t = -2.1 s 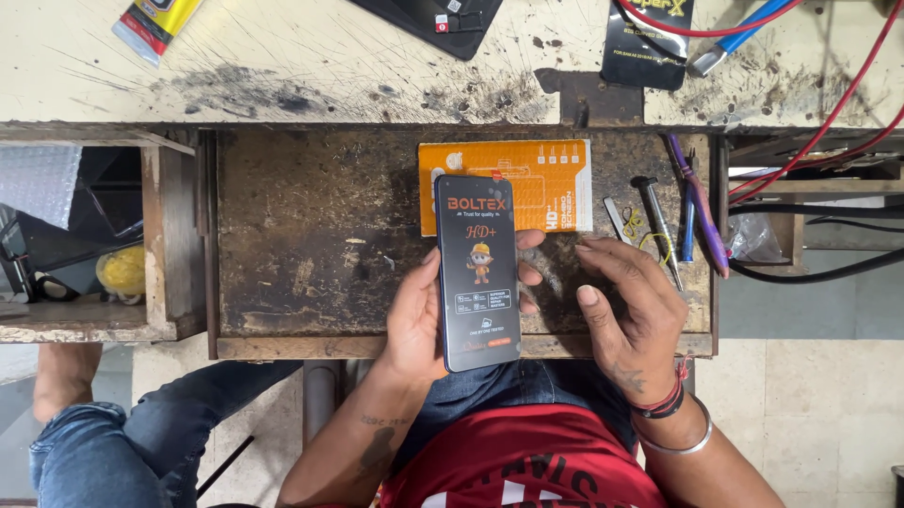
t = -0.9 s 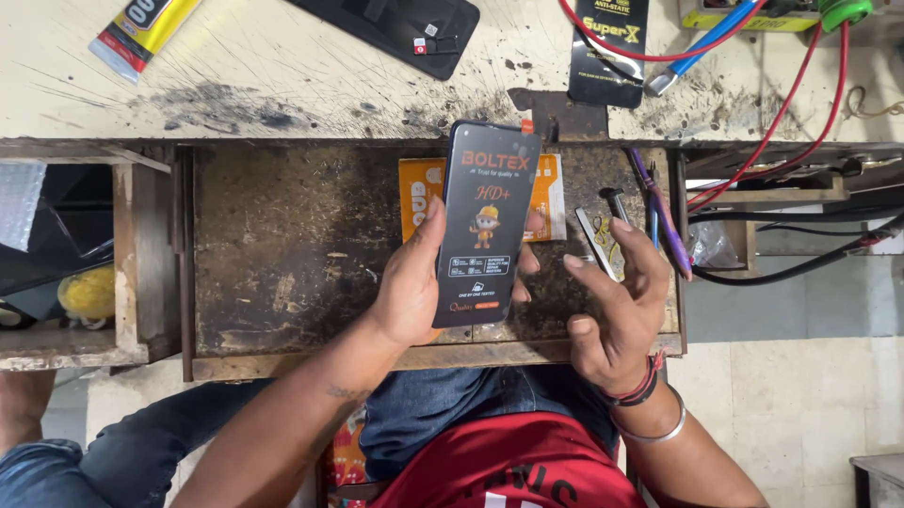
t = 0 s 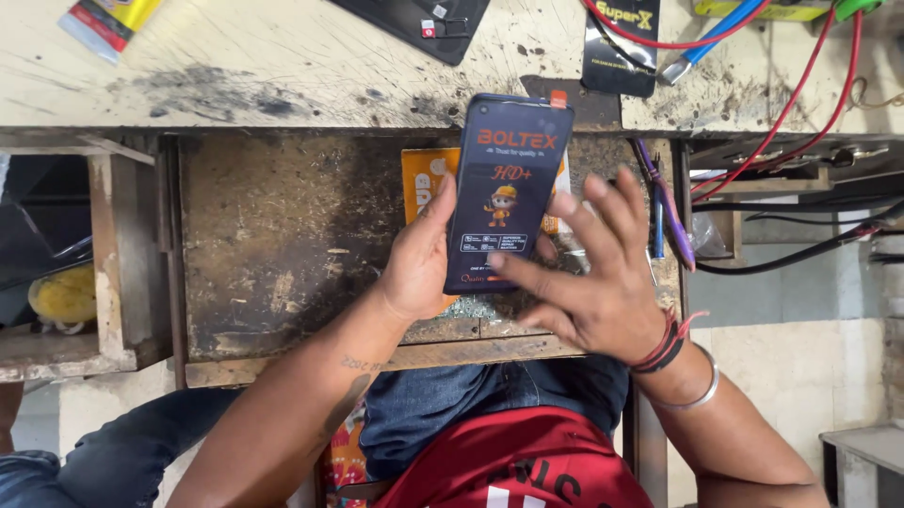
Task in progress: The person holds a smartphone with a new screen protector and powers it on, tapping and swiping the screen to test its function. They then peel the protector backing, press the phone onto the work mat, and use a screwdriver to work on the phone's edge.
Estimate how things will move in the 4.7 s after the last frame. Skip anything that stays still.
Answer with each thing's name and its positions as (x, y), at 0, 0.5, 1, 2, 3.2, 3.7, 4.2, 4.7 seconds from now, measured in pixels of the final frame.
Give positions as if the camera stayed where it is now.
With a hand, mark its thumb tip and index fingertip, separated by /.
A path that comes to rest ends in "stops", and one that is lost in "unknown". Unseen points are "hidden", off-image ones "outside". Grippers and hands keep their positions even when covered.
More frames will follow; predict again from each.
smartphone with Boltex screen film: (506, 195) (505, 194) (498, 190) (485, 184) (495, 187) (501, 194) (497, 191) (487, 183)
left hand: (441, 172)/(533, 184) (445, 177)/(533, 180) (431, 176)/(521, 165) (420, 165)/(519, 168) (425, 171)/(520, 165) (436, 177)/(522, 171) (430, 170)/(526, 164) (420, 166)/(513, 172)
right hand: (508, 321)/(494, 260) (551, 287)/(546, 229) (546, 290)/(536, 238) (517, 305)/(507, 281) (548, 280)/(538, 232) (521, 215)/(546, 122) (542, 275)/(527, 222) (510, 296)/(495, 253)

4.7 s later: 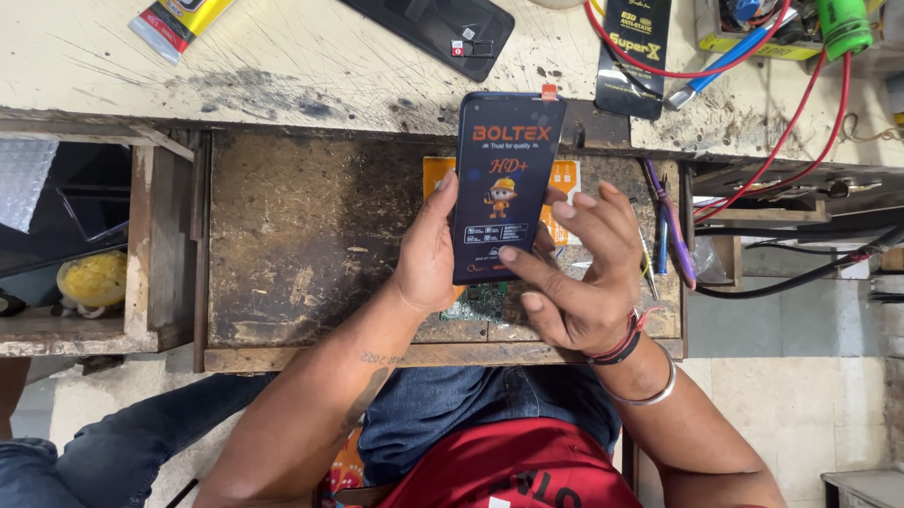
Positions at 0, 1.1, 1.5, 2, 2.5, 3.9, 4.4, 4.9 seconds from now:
smartphone with Boltex screen film: (506, 188) (474, 170) (482, 174) (494, 179) stops
left hand: (445, 169)/(530, 179) (409, 156)/(507, 141) (417, 157)/(519, 155) (432, 164)/(523, 159) (430, 162)/(519, 155) (432, 163)/(520, 164) (432, 158)/(516, 152) (432, 159)/(506, 149)
right hand: (523, 294)/(509, 255) (523, 273)/(514, 250) (523, 279)/(515, 246) (505, 276)/(509, 224) (537, 273)/(528, 228) (542, 240)/(552, 182) (526, 270)/(517, 228) (494, 295)/(484, 260)

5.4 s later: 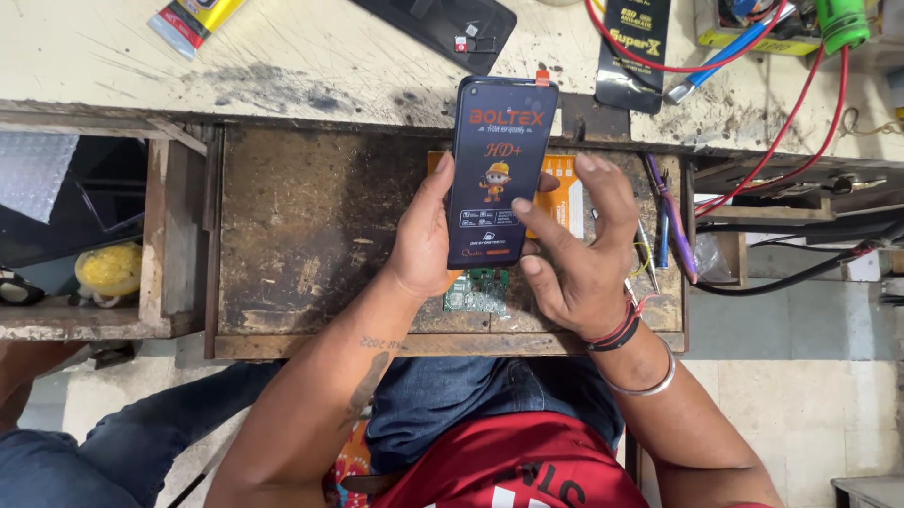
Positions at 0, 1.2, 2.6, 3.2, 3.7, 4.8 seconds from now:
right hand: (520, 254)/(522, 205) (498, 261)/(494, 213) (546, 245)/(542, 200) (550, 241)/(544, 198) stops

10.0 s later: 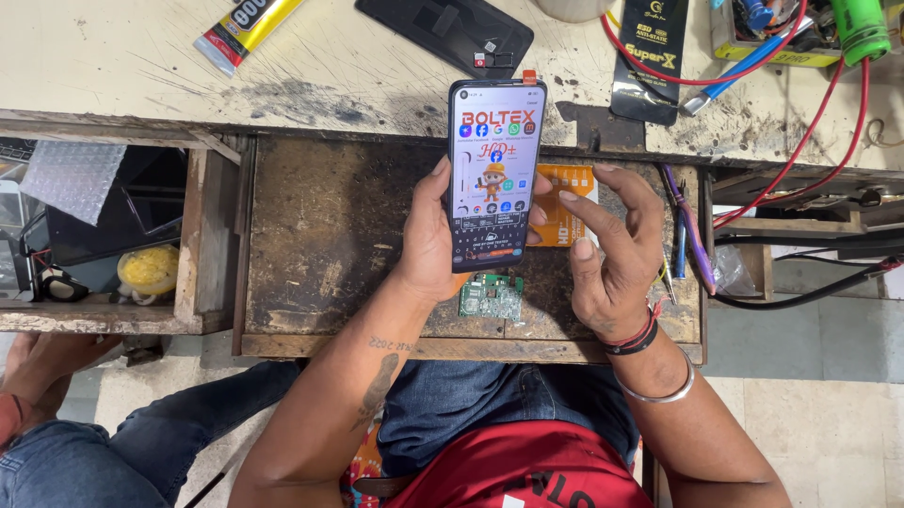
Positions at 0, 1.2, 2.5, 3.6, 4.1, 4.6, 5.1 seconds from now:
smartphone with Boltex screen film: (494, 176) (500, 181) (512, 191) (503, 185) stops
left hand: (438, 154)/(523, 153) (442, 164)/(535, 153) (494, 184)/(543, 175) (483, 177)/(536, 158) stops
right hand: (577, 239)/(569, 197) (577, 235)/(568, 186) (567, 244)/(564, 187) (569, 261)/(555, 182) (573, 263)/(555, 183) (562, 260)/(552, 181) (609, 249)/(567, 168)

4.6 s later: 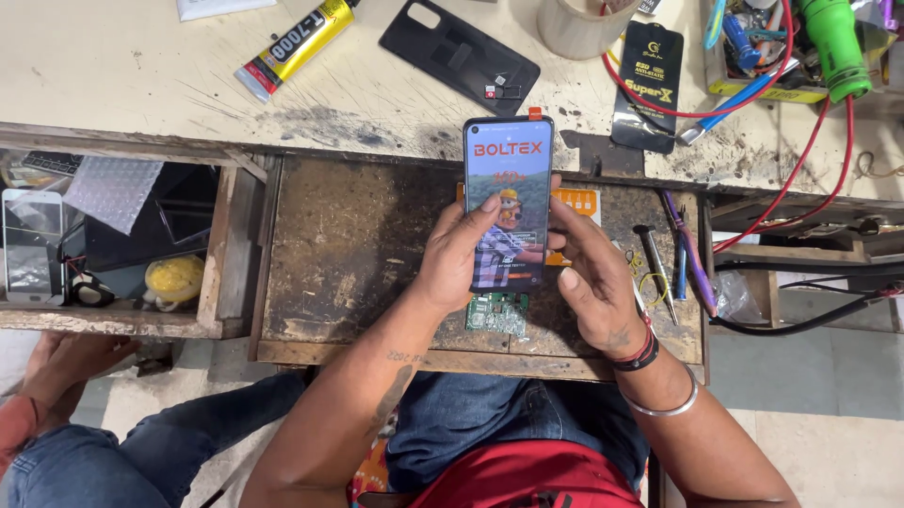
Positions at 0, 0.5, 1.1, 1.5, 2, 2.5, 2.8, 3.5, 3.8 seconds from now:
smartphone with Boltex screen film: (507, 205) (506, 205) (509, 205) (501, 202) (501, 214) (501, 216) (507, 223) (501, 223) (500, 221)
left hand: (491, 196)/(539, 180) (488, 194)/(544, 180) (488, 194)/(538, 176) (479, 198)/(529, 175) (500, 217)/(540, 201) (500, 219)/(539, 205) (503, 229)/(536, 193) (494, 228)/(537, 203) (493, 226)/(536, 200)
right hand: (565, 275)/(556, 203) (608, 266)/(570, 191) (592, 273)/(561, 195) (558, 254)/(561, 231) (534, 250)/(548, 243) (531, 257)/(549, 238) (538, 253)/(555, 233) (534, 259)/(552, 228) (534, 265)/(550, 238)

